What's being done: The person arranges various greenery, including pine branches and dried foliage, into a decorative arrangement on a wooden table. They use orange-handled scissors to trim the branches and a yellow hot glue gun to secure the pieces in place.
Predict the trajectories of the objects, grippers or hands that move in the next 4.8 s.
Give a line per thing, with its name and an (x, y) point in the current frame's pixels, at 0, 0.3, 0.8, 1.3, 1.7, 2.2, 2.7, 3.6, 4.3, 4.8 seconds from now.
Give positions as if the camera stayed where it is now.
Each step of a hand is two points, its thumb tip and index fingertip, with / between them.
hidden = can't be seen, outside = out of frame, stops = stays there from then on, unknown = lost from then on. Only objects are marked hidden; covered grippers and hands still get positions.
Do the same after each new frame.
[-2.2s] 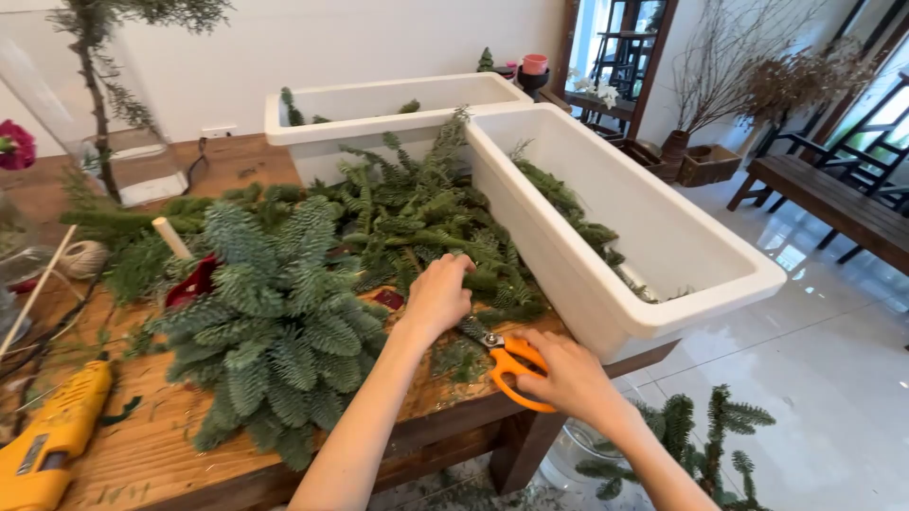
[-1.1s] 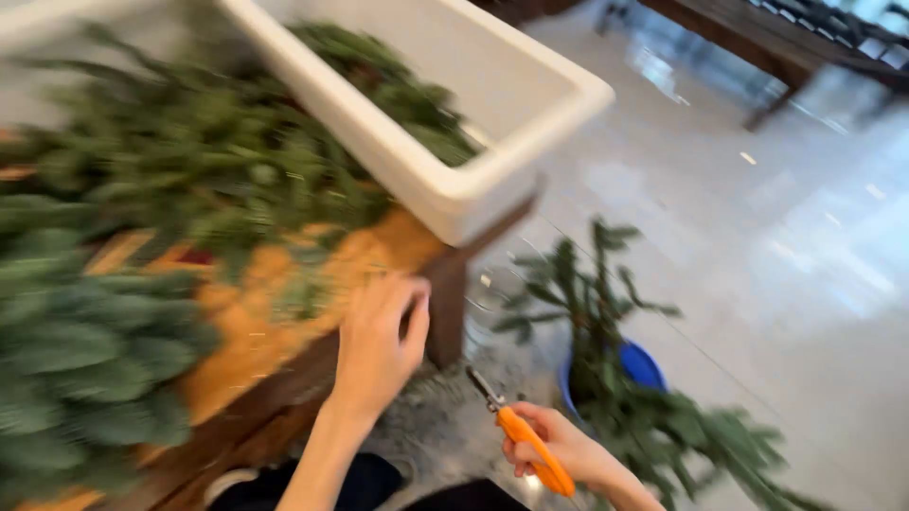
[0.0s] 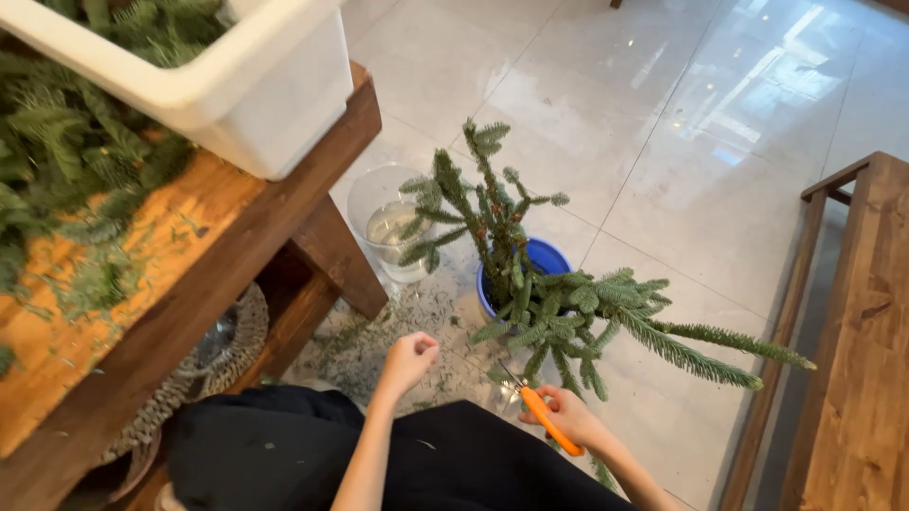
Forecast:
orange-handled scissors: (540, 409) (504, 361) (455, 258) (458, 224) (464, 224) (461, 269) (349, 339) (194, 223) (129, 189) (129, 189)
small fir sprig: (419, 254) (419, 254) (419, 254) (423, 242) (433, 237) (373, 260) (235, 338) (174, 357) (174, 367) (216, 318)
left hand: (435, 347)/(440, 353) (409, 282)/(415, 286) (411, 235)/(401, 223) (420, 219)/(417, 217) (434, 219)/(420, 217) (320, 253)/(324, 249) (75, 461)/(73, 465) (56, 486)/(39, 483) (1, 505)/(8, 444) (111, 404)/(153, 426)
right hand: (518, 416)/(525, 408) (480, 361)/(496, 360) (433, 248)/(446, 257) (436, 219)/(448, 225) (442, 224)/(449, 226) (422, 311)/(429, 246) (331, 425)/(306, 336) (193, 249)/(171, 204) (19, 488)/(28, 484) (112, 363)/(145, 364)

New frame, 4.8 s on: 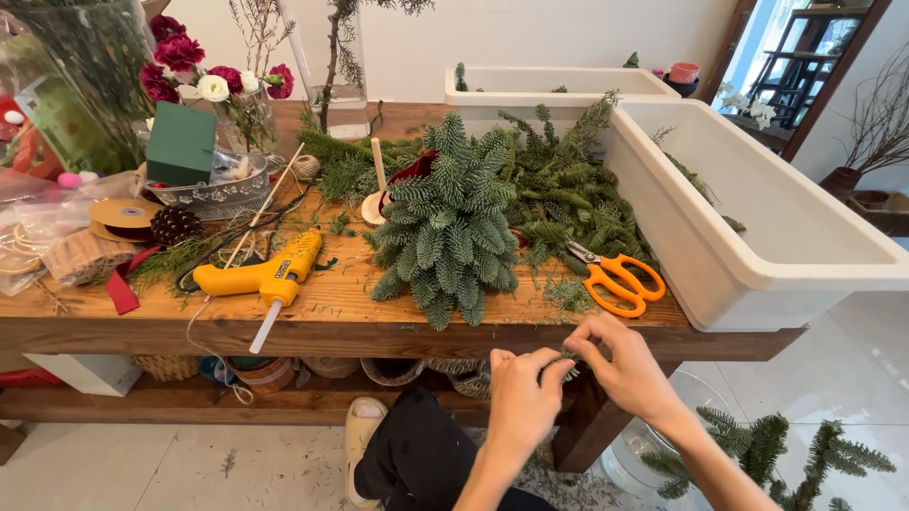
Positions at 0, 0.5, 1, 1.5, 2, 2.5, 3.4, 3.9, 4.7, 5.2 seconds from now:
small fir sprig: (565, 365) (560, 351) (559, 370) (555, 370) (552, 375) (540, 359) (502, 291) (507, 244) (477, 236) (467, 239)
left hand: (568, 358)/(566, 386) (562, 349)/(578, 365) (564, 370)/(569, 381) (565, 369)/(566, 374) (564, 374)/(565, 371) (554, 351)/(562, 359) (502, 282)/(487, 308) (488, 243)/(485, 223) (459, 232)/(456, 223) (442, 228)/(439, 222)
right hand: (569, 341)/(575, 355) (598, 342)/(578, 342) (615, 333)/(604, 338) (576, 367)/(568, 367) (570, 370)/(571, 374) (568, 358)/(559, 351) (530, 294)/(530, 299) (517, 245)/(505, 237) (475, 229)/(477, 235) (465, 225)/(470, 229)

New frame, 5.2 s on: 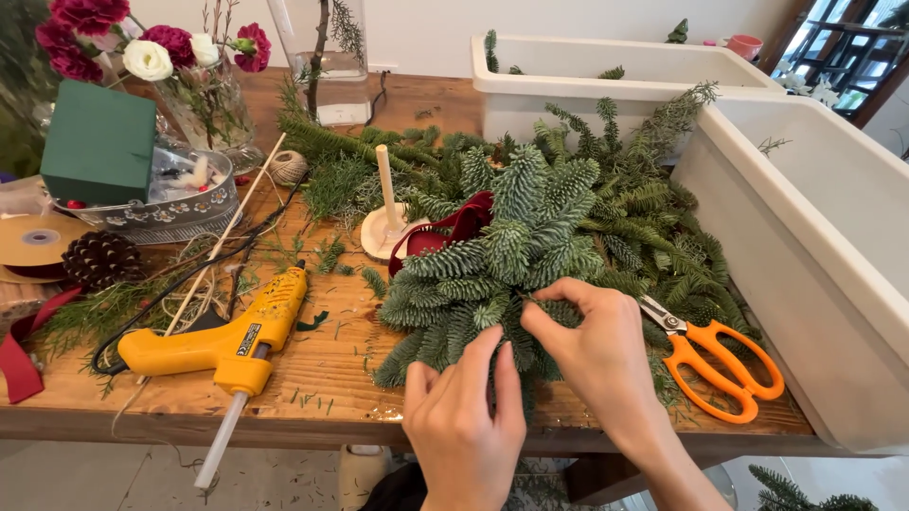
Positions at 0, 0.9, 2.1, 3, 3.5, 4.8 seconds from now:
small fir sprig: (531, 334) (540, 327) (543, 323) (545, 314) (547, 309) hidden
left hand: (506, 345)/(500, 331) (487, 205)/(495, 195) (497, 212)/(500, 204) (500, 207)/(501, 203) (500, 206)/(502, 200) (524, 312)/(549, 312)
right hand: (528, 310)/(533, 312) (533, 304)/(538, 301) (530, 299)/(536, 301) (526, 298)/(537, 288) (534, 296)/(537, 288) (554, 278)/(555, 264)

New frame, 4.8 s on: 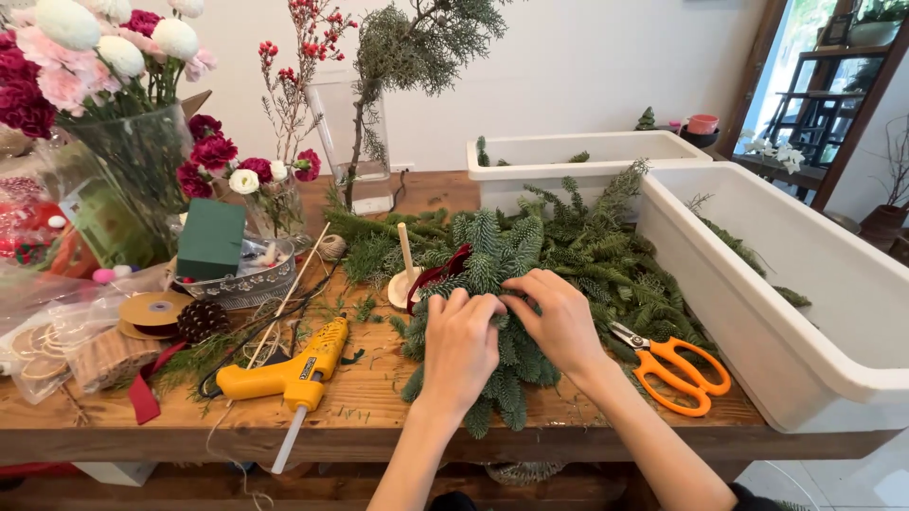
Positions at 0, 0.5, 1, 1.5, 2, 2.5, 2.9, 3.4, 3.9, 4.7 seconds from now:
left hand: (489, 320)/(505, 317) (492, 328)/(497, 306) (520, 371)/(506, 363) (510, 321)/(499, 312) (516, 337)/(508, 330) (487, 386)/(489, 395) (503, 376)/(498, 365) (425, 268)/(425, 264) (463, 252)/(464, 253) (456, 237)/(450, 240)
right hand: (508, 296)/(508, 287) (530, 320)/(524, 295) (512, 309)/(512, 296) (517, 309)/(513, 294) (539, 319)/(530, 302) (542, 327)/(540, 332) (520, 344)/(508, 328) (548, 209)/(528, 200) (635, 347)/(609, 350) (585, 374)/(579, 368)

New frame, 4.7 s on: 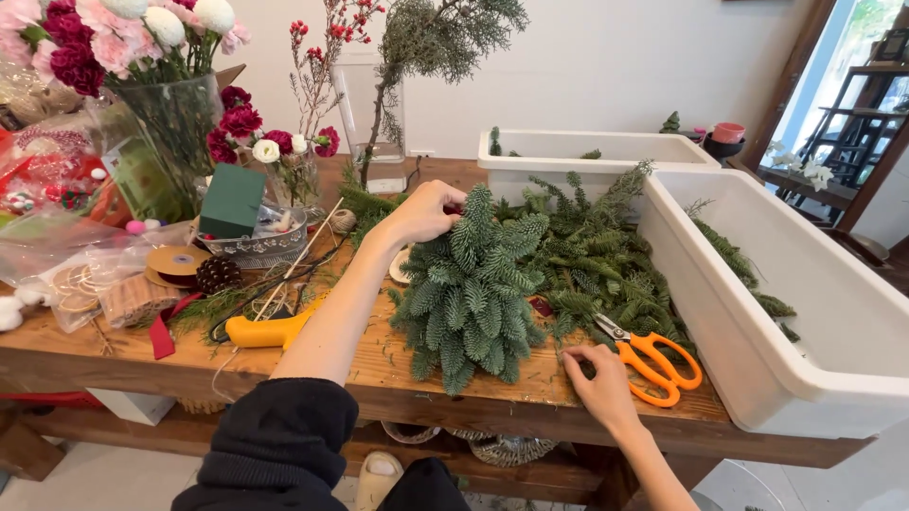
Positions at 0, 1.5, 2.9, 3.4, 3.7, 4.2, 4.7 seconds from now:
orange-handled scissors: (646, 358) (646, 358) (646, 358) (640, 366) (640, 363) (660, 319) (618, 338)
miniature fir tree arrangement with red ribbon: (470, 288) (470, 304) (470, 304) (474, 310) (475, 313) stops
left hand: (452, 217)/(444, 219) outside (448, 223)/(455, 223) (463, 233)/(475, 242) (468, 236)/(474, 242) (268, 210)/(276, 209) (361, 257)/(341, 261)
right hand: (564, 359)/(560, 354) (571, 310)/(578, 351) outside (630, 375)/(642, 350) (641, 377)/(644, 342) (635, 306)/(635, 295) (602, 318)/(601, 318)

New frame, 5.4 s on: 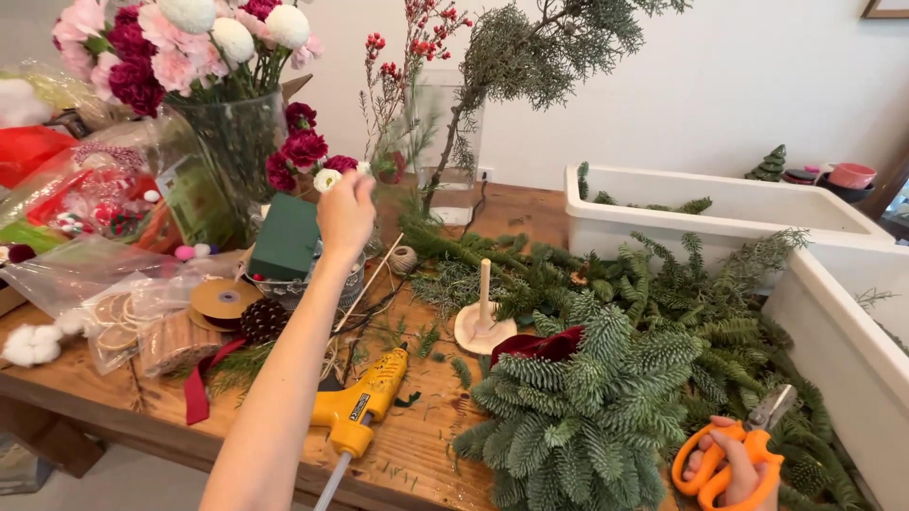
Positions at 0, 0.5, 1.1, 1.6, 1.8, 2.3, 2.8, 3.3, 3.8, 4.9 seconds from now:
orange-handled scissors: (739, 454) (730, 450) (738, 456) (736, 454) (735, 451) (737, 453) (737, 462) (735, 457) (730, 229) (680, 211)
wispy long-needled pine sprig: (405, 149) (398, 205) (451, 260) (508, 421) (518, 429) (584, 450) (452, 209) (370, 331) stops
left hand: (368, 179)/(375, 192) (365, 210)/(377, 218) (411, 247)/(414, 238) (506, 388)/(512, 380) (522, 400)/(524, 396) (550, 433)/(552, 433) (391, 231)/(392, 225) (360, 314)/(359, 294) (434, 149)/(435, 150) (446, 180)/(439, 186)
right hand: (719, 428)/(717, 419) (714, 424)/(712, 417) (716, 430)/(715, 419) (716, 424)/(714, 416) (715, 421)/(714, 414) (718, 422)/(717, 415) (717, 429)/(712, 422) (712, 432)/(708, 421) (692, 227)/(704, 207) (653, 220)/(646, 217)

